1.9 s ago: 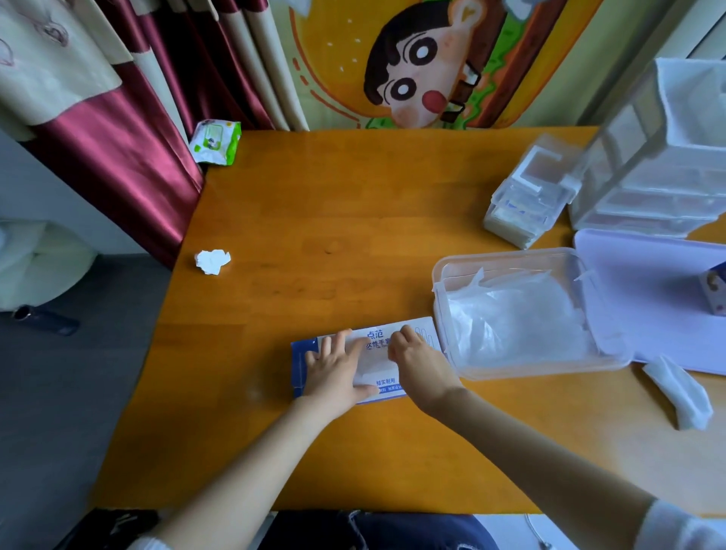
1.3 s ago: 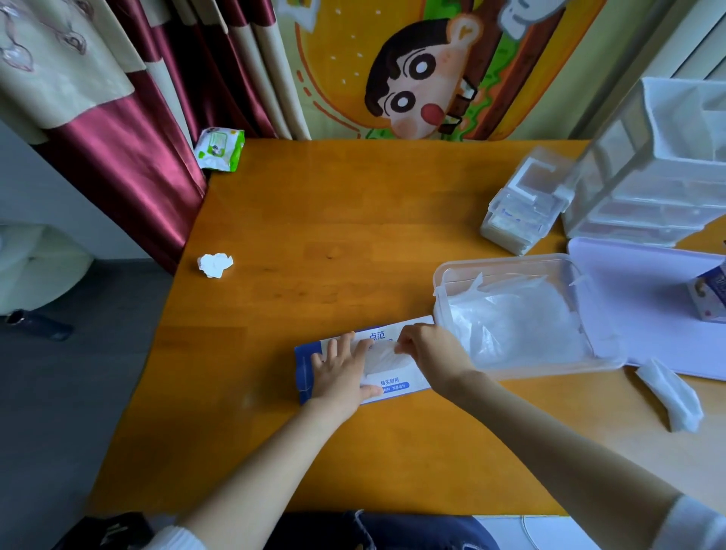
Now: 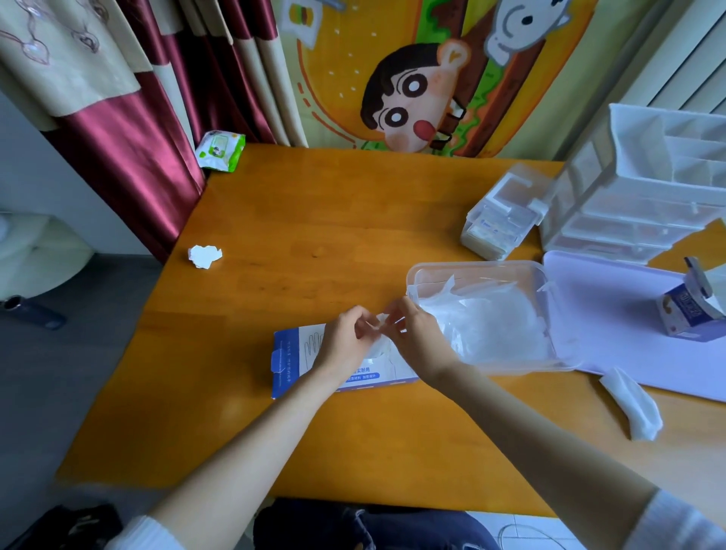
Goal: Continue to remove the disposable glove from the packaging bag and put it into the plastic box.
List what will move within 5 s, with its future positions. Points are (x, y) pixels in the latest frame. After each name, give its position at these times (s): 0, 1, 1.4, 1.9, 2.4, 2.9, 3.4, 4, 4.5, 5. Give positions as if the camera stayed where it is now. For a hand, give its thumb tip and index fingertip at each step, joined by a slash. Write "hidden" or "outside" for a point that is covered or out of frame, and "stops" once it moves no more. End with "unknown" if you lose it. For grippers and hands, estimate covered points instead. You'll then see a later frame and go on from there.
clear disposable glove: (378, 338) (443, 302) (466, 333) (482, 321) (543, 240) (488, 290) (473, 321) (472, 325) (477, 321) (497, 322)
left hand: (379, 324)/(377, 325) (369, 360)/(370, 345) (444, 289)/(453, 279) (438, 284)/(443, 309) (501, 227)/(507, 229) (453, 301)/(459, 304) (427, 335)/(429, 335) (435, 360)/(444, 318) (440, 335)/(446, 320) (357, 325)/(365, 305)
right hand: (383, 323)/(385, 316) (476, 258)/(460, 246) (474, 277)/(467, 260) (516, 305)/(513, 289) (572, 223)/(577, 222) (527, 305)/(500, 308) (499, 348)/(472, 335) (480, 344)/(461, 310) (496, 331)/(479, 311) (410, 335)/(395, 316)

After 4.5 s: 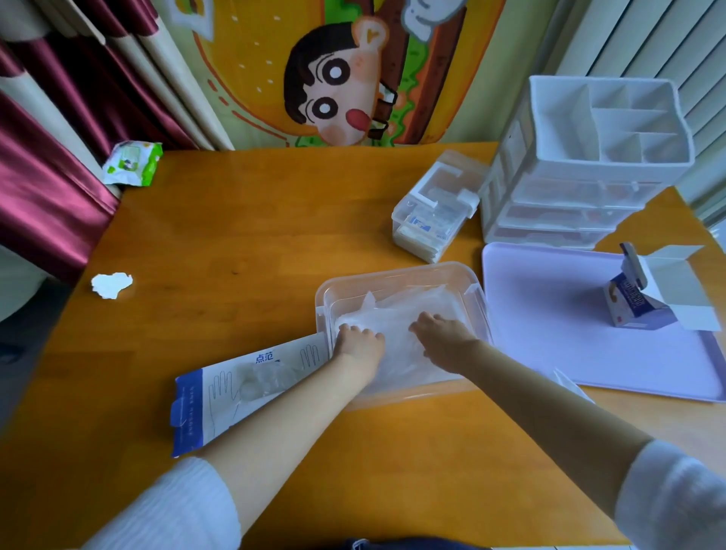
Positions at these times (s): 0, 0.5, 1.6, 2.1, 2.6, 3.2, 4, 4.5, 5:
clear disposable glove: hidden hidden (264, 326) (312, 380) (352, 397) (398, 388) (402, 310) (394, 335) (403, 335)
left hand: (361, 353)/(372, 334) (257, 356)/(268, 331) (269, 408)/(253, 365) (325, 329)/(314, 323) (328, 321)/(331, 316) (371, 329)/(373, 334) (361, 335)/(365, 341) (350, 355)/(361, 359) (364, 356)/(380, 325)
right hand: (424, 342)/(408, 319) (304, 367)/(286, 347) (313, 285)/(306, 299) (327, 323)/(323, 321) (355, 347)/(348, 356) (403, 362)/(395, 325) (436, 313)/(425, 316) (418, 362)/(398, 346) (393, 339)/(385, 319)

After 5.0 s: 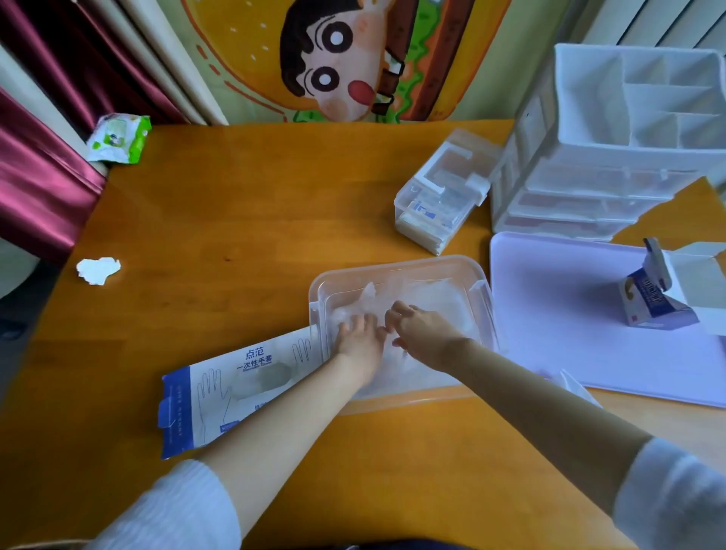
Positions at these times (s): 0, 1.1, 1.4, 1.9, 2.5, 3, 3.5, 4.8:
clear disposable glove: hidden hidden hidden (255, 391) (249, 372) (256, 345) (322, 365) (401, 353)
left hand: (361, 351)/(379, 318) (314, 333)/(328, 311) (249, 393)/(241, 351) (248, 414)/(242, 359) (249, 416)/(240, 357) (236, 353)/(233, 320) (328, 332)/(322, 344) (363, 272)/(365, 275)
right hand: (391, 335)/(384, 314) (348, 332)/(343, 308) (265, 396)/(244, 371) (268, 377)/(267, 378) (274, 341)/(265, 345) (286, 315)/(288, 321) (354, 335)/(365, 321) (413, 309)/(417, 302)

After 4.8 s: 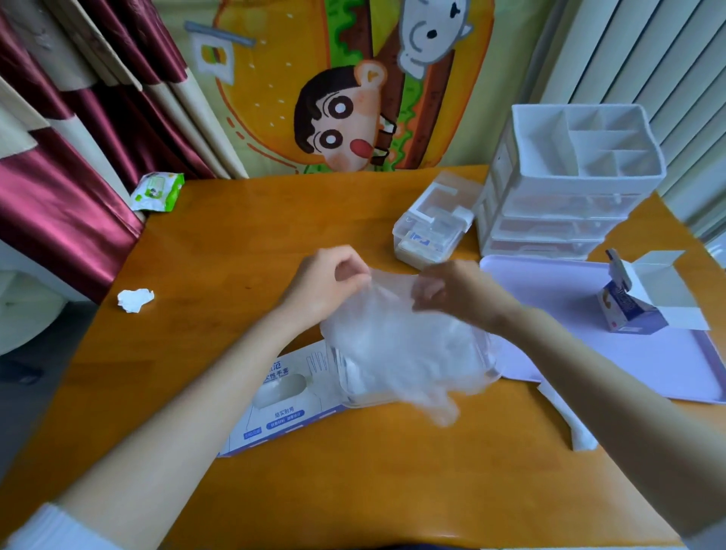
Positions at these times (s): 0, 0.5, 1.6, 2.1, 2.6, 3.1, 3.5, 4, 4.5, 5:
clear disposable glove: (403, 346) (408, 268) (403, 338) (405, 343) (419, 342) stops
left hand: (368, 276)/(369, 277) (364, 324)/(360, 326) (377, 372)/(383, 340) (367, 386)/(390, 343) (311, 320)/(319, 312) (287, 421)/(272, 362) stops
right hand: (411, 306)/(413, 300) (456, 307)/(434, 300) (398, 355)/(389, 328) (419, 358)/(412, 320) (357, 322)/(340, 307) (294, 395)/(282, 378) (288, 383)/(280, 376) (274, 380)/(281, 364) (277, 367)/(284, 362) (281, 391)/(274, 363)

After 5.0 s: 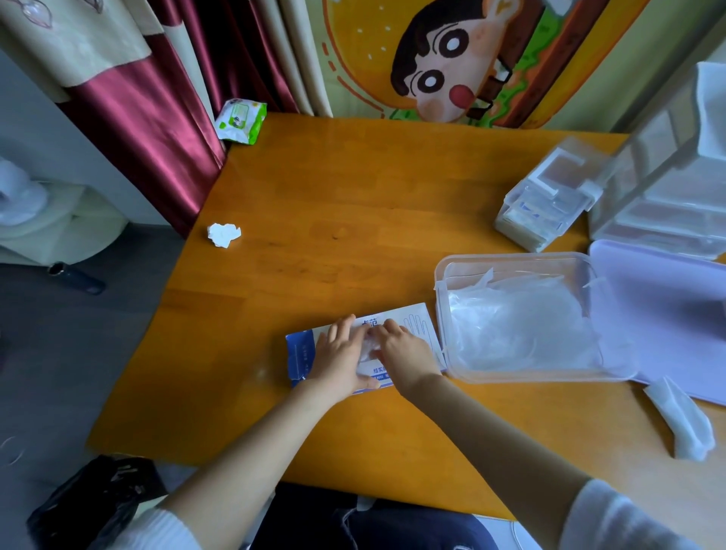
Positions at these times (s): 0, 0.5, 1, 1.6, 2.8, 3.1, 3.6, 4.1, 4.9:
clear disposable glove: (370, 346) (377, 346) (376, 344) (365, 344) (509, 284) (546, 290) (545, 313) (595, 232) (519, 316)
left hand: (380, 376)/(369, 317) (382, 375)/(367, 317) (371, 346)/(364, 349) (378, 355)/(366, 334) (535, 351)/(500, 291) (506, 294)/(505, 293) (505, 268)/(500, 271) (483, 284)/(498, 282) (470, 319)/(483, 303)
right hand: (377, 349)/(370, 321) (389, 324)/(392, 317) (393, 343)/(385, 332) (392, 367)/(385, 357) (529, 259)/(536, 237) (592, 275)/(593, 219) (560, 292)/(577, 286) (598, 292)/(577, 290) (509, 316)/(494, 309)

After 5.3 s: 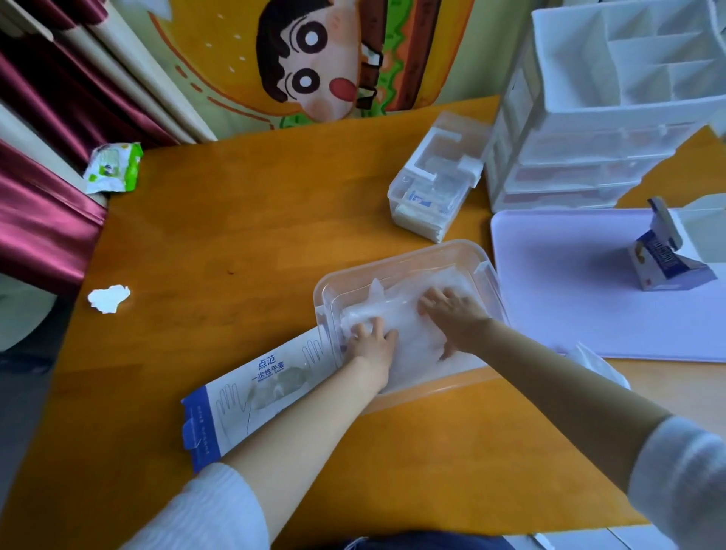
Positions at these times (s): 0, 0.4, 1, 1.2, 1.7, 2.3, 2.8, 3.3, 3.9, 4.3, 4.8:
blue and white glove package: (263, 394) (263, 394) (263, 394) (269, 394) (265, 394) (263, 397) (259, 404) (260, 407) (254, 422) stops
clear disposable glove: (411, 323) (410, 326) (396, 343) (396, 343) (396, 343) (396, 343) (396, 343) (396, 343) hidden hidden hidden
clear disposable glove: hidden hidden hidden hidden (265, 387) (263, 401) (257, 399) (252, 376) (335, 366) (351, 349) (379, 332)
left hand: (367, 371)/(383, 329) (388, 360)/(389, 330) (262, 391)/(261, 365) (278, 410)/(258, 372) (276, 408)/(256, 370) (276, 412)/(258, 375) (276, 413)/(256, 374) (266, 411)/(253, 372) (365, 328)/(360, 325) (341, 288)/(345, 290) (309, 346)/(312, 345)
right hand: (436, 350)/(419, 296) (426, 326)/(419, 303) (300, 412)/(265, 391) (284, 403)/(276, 367) (298, 366)/(279, 357) (267, 390)/(268, 383) (268, 360)/(270, 370) (274, 295)/(286, 306) (360, 263)/(370, 263) (381, 326)/(370, 355) (408, 282)/(416, 266)

